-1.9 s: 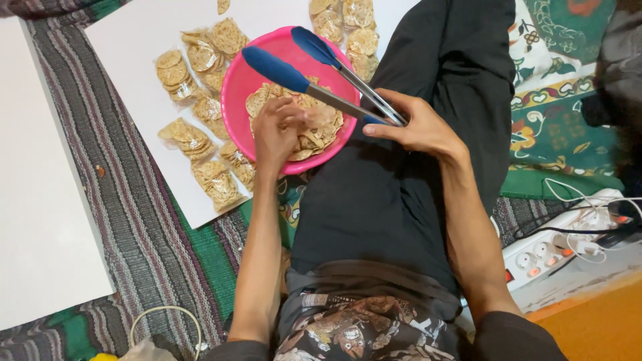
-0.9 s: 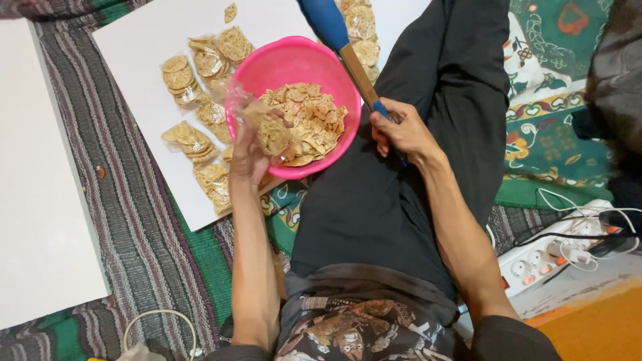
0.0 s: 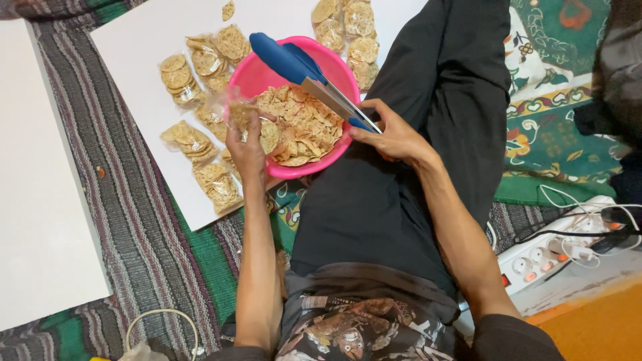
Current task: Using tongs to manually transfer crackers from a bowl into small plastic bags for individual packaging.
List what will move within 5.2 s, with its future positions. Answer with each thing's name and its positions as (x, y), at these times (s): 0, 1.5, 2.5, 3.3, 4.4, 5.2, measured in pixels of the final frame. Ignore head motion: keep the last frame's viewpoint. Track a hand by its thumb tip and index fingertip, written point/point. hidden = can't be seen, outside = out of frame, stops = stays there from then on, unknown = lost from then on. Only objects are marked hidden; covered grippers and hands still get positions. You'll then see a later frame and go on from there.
metal tongs with blue tips: (319, 88) (327, 99) (349, 92) (342, 89) (339, 67) (370, 77)
small clear plastic bag of crackers: (251, 122) (260, 131) (264, 126) (260, 117) (266, 111) (291, 117)
round cracker: hidden hidden hidden hidden (267, 37) (299, 69)
left hand: (255, 113)/(255, 114) (261, 121)/(249, 111) (267, 115)/(261, 109) (272, 115)/(251, 95) (267, 102)/(261, 88) (289, 111)/(293, 94)
right hand: (350, 130)/(356, 108) (350, 138)/(361, 110) (370, 127)/(383, 88) (359, 101)/(353, 78) (395, 78)/(382, 62) (427, 87)/(415, 62)

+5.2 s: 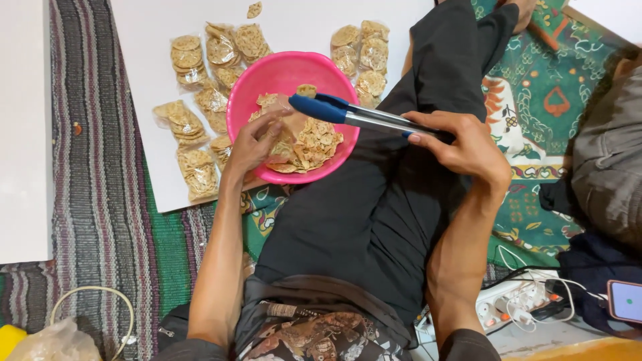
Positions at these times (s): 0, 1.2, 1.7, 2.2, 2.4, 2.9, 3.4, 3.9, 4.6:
metal tongs with blue tips: (366, 117) (359, 125) (359, 86) (341, 115) (332, 120) (331, 120) (350, 107) (373, 107) (364, 127)
small clear plastic bag of crackers: (283, 130) (278, 138) (267, 123) (266, 125) (264, 125) (264, 127) (268, 125) (282, 130) (287, 130)
round cracker: hidden hidden hidden hidden hidden (276, 103) (279, 86) (294, 76) (284, 105)
left hand: (283, 125)/(290, 110) (289, 138)/(288, 105) (271, 124)/(272, 108) (261, 112)/(271, 113) (260, 117)/(275, 119) (252, 116)/(264, 113) (261, 114)/(262, 110) (285, 111)/(279, 101) (293, 117)/(285, 110)
right hand: (411, 140)/(405, 117) (411, 145)/(405, 113) (399, 125)/(405, 90) (349, 137)/(363, 108) (342, 145)/(353, 114) (347, 138)/(349, 119) (374, 127)/(374, 114) (405, 138)/(409, 118) (399, 155)/(400, 134)

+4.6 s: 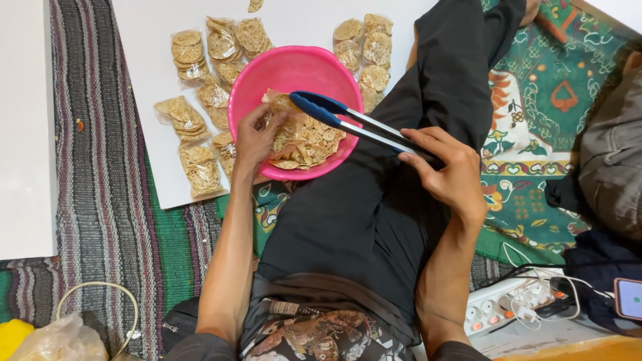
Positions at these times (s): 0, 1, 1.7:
metal tongs with blue tips: (363, 125) (374, 140) (375, 112)
small clear plastic bag of crackers: (286, 128) (297, 142) (279, 126)
left hand: (291, 116)/(283, 108) (310, 122)/(320, 118) (261, 107)/(272, 102)
right hand: (399, 154)/(400, 132) (411, 154)/(406, 132) (420, 143)/(417, 116)

